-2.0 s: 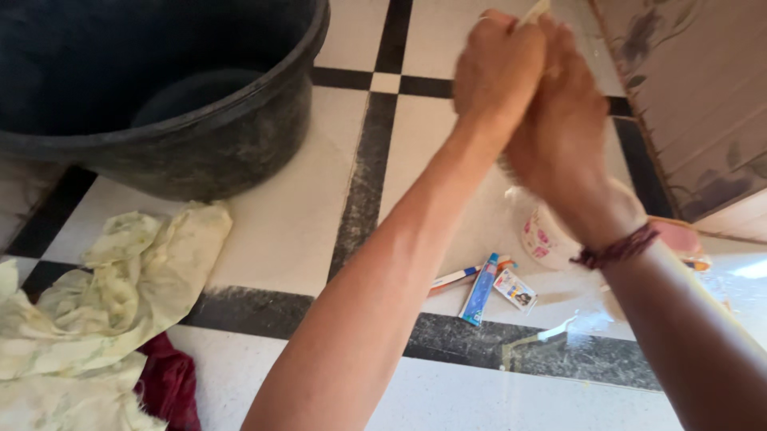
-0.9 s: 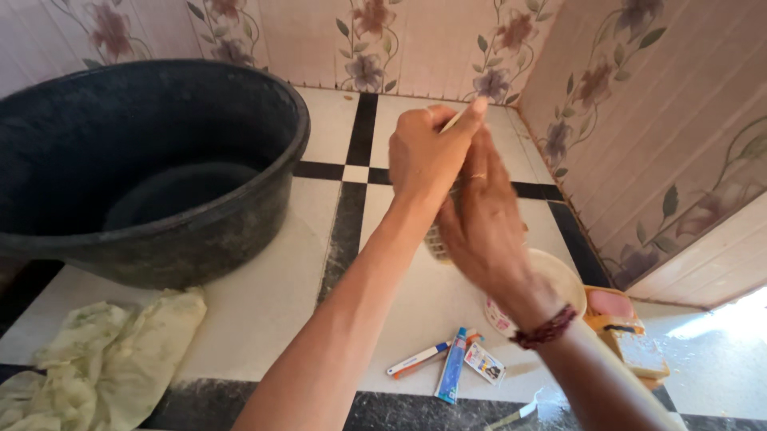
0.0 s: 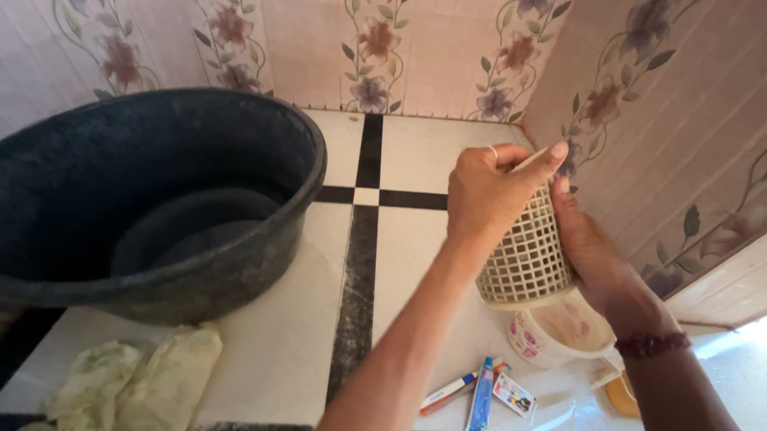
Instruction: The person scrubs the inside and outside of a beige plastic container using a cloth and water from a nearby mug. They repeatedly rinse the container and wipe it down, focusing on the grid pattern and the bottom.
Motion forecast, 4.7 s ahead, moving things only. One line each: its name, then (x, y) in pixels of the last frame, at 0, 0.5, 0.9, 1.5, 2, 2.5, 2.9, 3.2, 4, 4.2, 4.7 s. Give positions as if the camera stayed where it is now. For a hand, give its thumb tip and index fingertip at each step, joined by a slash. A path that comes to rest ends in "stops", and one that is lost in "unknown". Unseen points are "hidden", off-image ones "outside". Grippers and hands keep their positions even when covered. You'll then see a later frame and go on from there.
beige perforated plastic holder: (525, 237) (516, 241) (536, 245) (555, 221) (527, 229) (507, 235) (515, 231) (523, 244) (525, 242) (528, 238) (525, 266)
left hand: (561, 154)/(537, 176) (535, 158)/(530, 177) (538, 201)/(534, 207) (525, 176)/(536, 192) (508, 173)/(519, 197) (489, 180)/(502, 203) (510, 170)/(510, 198) (528, 170)/(517, 205) (519, 157)/(514, 197) (513, 163)/(508, 203) (502, 172)/(498, 221)
right hand: (558, 190)/(519, 208) (541, 217)/(523, 207) (550, 232)/(557, 200) (511, 224)/(538, 175) (499, 238)/(527, 195) (501, 231)/(522, 201) (522, 189)/(519, 191) (508, 220)/(532, 166) (487, 255)/(533, 185) (511, 248)/(535, 194) (519, 219)/(510, 198)

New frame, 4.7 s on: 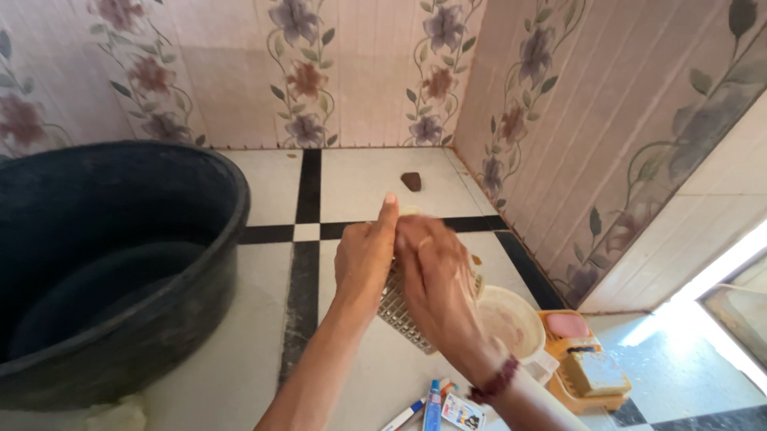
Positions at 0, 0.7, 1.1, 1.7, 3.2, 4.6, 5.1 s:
beige perforated plastic holder: (419, 287) (408, 314) (399, 318) (394, 326) (386, 254) (469, 231) (469, 166)
left hand: (391, 201)/(399, 246) (408, 285)/(406, 283) (397, 293)/(402, 287) (396, 293)/(406, 285) (378, 171)/(369, 199) (489, 164)/(465, 179) (459, 142)/(389, 114)
right hand: (404, 245)/(396, 226) (507, 324)/(498, 316) (462, 259)/(451, 265) (505, 322)/(498, 316) (366, 243)/(392, 193) (500, 191)/(466, 201) (496, 148)/(471, 162)

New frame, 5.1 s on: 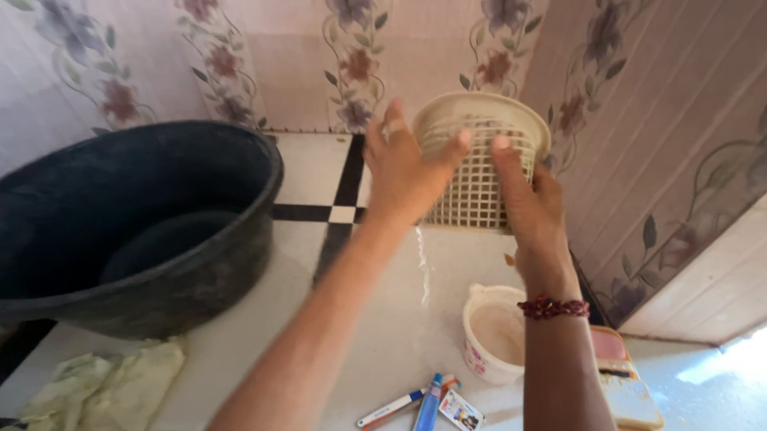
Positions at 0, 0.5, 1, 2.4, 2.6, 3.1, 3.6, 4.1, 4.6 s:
beige perforated plastic holder: (477, 163) (461, 176) (468, 191) (494, 205) (481, 210) (446, 161) (430, 144) (428, 152) (446, 154)
left hand: (468, 137)/(403, 108) (413, 142)/(433, 156) (455, 137)/(447, 170) (488, 146)/(490, 167) (483, 160)/(477, 173) (440, 134)/(415, 128) (443, 126)/(396, 108) (420, 123)/(406, 122) (408, 107)/(457, 123)
right hand: (499, 145)/(484, 159) (490, 152)/(472, 158) (485, 142)/(475, 154) (533, 134)/(516, 167) (516, 144)/(501, 167) (490, 128)/(462, 155) (443, 154)/(475, 135) (434, 147)/(483, 131) (502, 125)/(466, 123)

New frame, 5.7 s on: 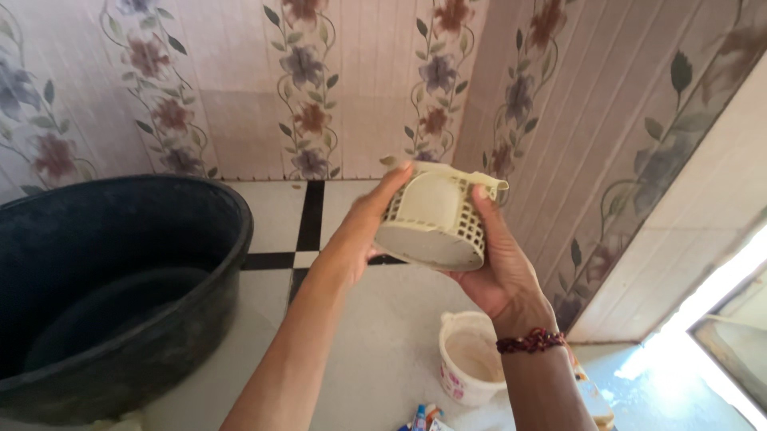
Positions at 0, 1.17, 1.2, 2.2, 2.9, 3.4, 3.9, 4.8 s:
beige perforated plastic holder: (436, 215) (485, 181) (485, 184) (476, 185) (482, 185) (508, 184) (486, 176) (447, 234)
left hand: (402, 171)/(418, 186) (460, 156)/(463, 156) (453, 154)/(460, 157) (420, 146)/(431, 160) (432, 156)/(445, 170) (480, 174)/(481, 178) (429, 161)/(453, 160) (464, 202)/(434, 215)
right hand: (484, 189)/(450, 186) (502, 170)/(470, 158) (499, 171)/(472, 161) (471, 174)/(467, 161) (468, 172)/(480, 162) (493, 172)/(500, 163) (465, 168)/(479, 151) (495, 186)/(449, 209)

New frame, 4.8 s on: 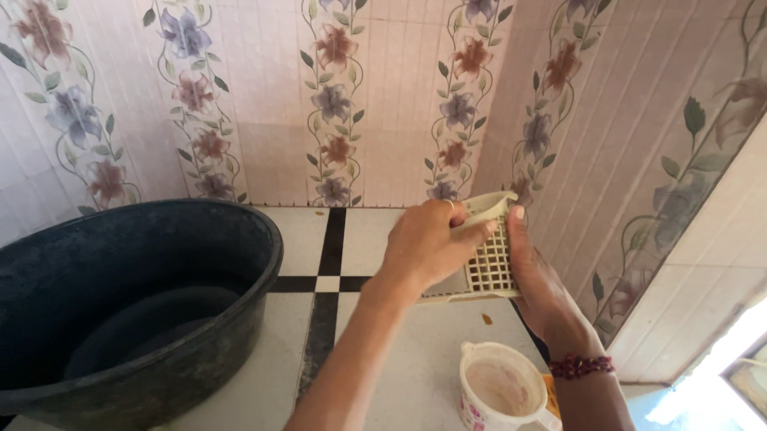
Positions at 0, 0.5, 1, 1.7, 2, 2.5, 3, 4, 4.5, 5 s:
beige perforated plastic holder: (475, 254) (444, 265) (423, 277) (408, 286) (422, 286) (435, 324) (439, 322) (483, 318) (457, 296) (448, 297)
left hand: (492, 224)/(462, 236) (446, 209)/(431, 246) (426, 229)/(406, 274) (404, 233)/(382, 278) (402, 231)/(403, 263) (432, 263)/(431, 278) (421, 258)/(428, 280) (465, 238)/(469, 278) (434, 239)/(449, 270) (410, 233)/(427, 261)
right hand: (521, 209)/(475, 230) (450, 237)/(459, 214) (424, 272)/(441, 248) (406, 284)/(413, 265) (443, 268)/(423, 276) (422, 356)/(455, 271) (449, 293)/(452, 280) (495, 255)/(491, 264) (450, 290)/(457, 255) (413, 273)/(418, 246)

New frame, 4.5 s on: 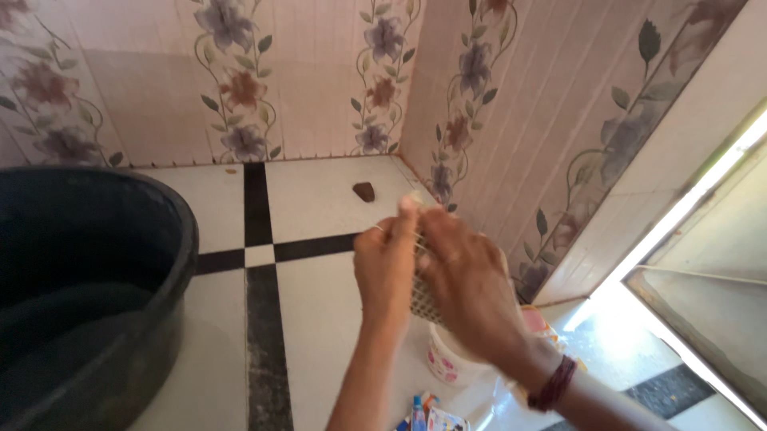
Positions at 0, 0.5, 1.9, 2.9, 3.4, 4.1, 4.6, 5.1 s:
beige perforated plastic holder: (439, 266) (428, 270) (479, 265) (455, 282) (469, 282) (452, 290) (439, 280) (453, 288)
left hand: (409, 201)/(426, 236) (379, 197)/(398, 228) (458, 164)/(454, 196) (451, 196)/(441, 237) (467, 191)/(459, 220) (438, 188)/(437, 226) (416, 175)/(416, 224) (451, 195)/(443, 228)
right hand: (428, 260)/(431, 217) (384, 246)/(386, 211) (451, 209)/(451, 194) (464, 206)/(451, 226) (466, 198)/(450, 211) (443, 226)/(437, 213) (433, 223)/(429, 206) (456, 234)/(427, 214)

